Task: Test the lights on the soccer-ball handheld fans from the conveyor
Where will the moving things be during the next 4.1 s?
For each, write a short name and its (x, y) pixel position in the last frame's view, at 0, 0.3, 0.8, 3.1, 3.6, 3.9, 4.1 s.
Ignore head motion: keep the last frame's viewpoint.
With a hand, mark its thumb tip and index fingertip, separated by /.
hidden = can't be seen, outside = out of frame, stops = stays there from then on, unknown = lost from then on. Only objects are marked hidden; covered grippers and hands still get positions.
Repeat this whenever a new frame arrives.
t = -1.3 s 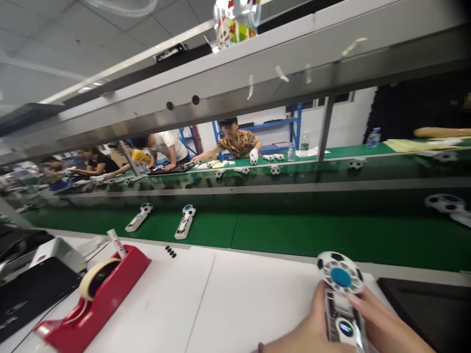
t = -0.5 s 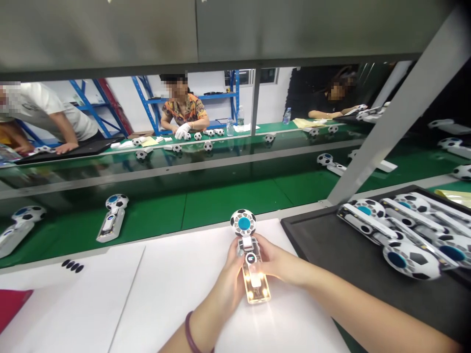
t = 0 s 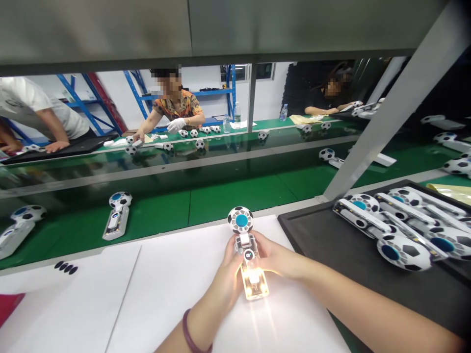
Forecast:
soccer-ball handheld fan: (247, 252) (248, 252) (249, 253) hidden hidden hidden (255, 177)
left hand: (245, 245)/(242, 234) (246, 246)/(242, 233) (246, 247)/(241, 234) (248, 253)/(259, 261) unknown

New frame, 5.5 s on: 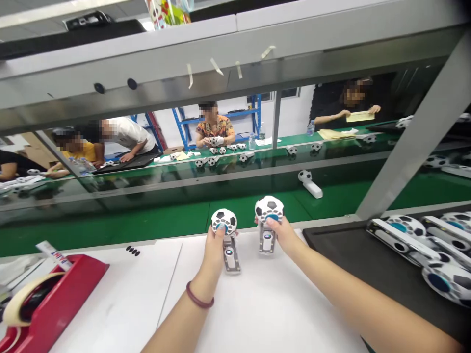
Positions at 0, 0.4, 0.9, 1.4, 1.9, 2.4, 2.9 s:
soccer-ball handheld fan: (268, 224) (258, 227) (257, 231) stops
left hand: (223, 223)/(225, 223) (231, 240)/(231, 239) (235, 246)/(232, 239) (235, 246)/(233, 238) (236, 247)/(233, 239) (237, 251)/(235, 240) (237, 252)/(235, 240)
right hand: (265, 217)/(262, 213) (256, 234)/(256, 231) (258, 249)/(255, 233) (256, 251)/(253, 232) (256, 249)/(254, 230) (258, 253)/(254, 232) (258, 254)/(254, 232)

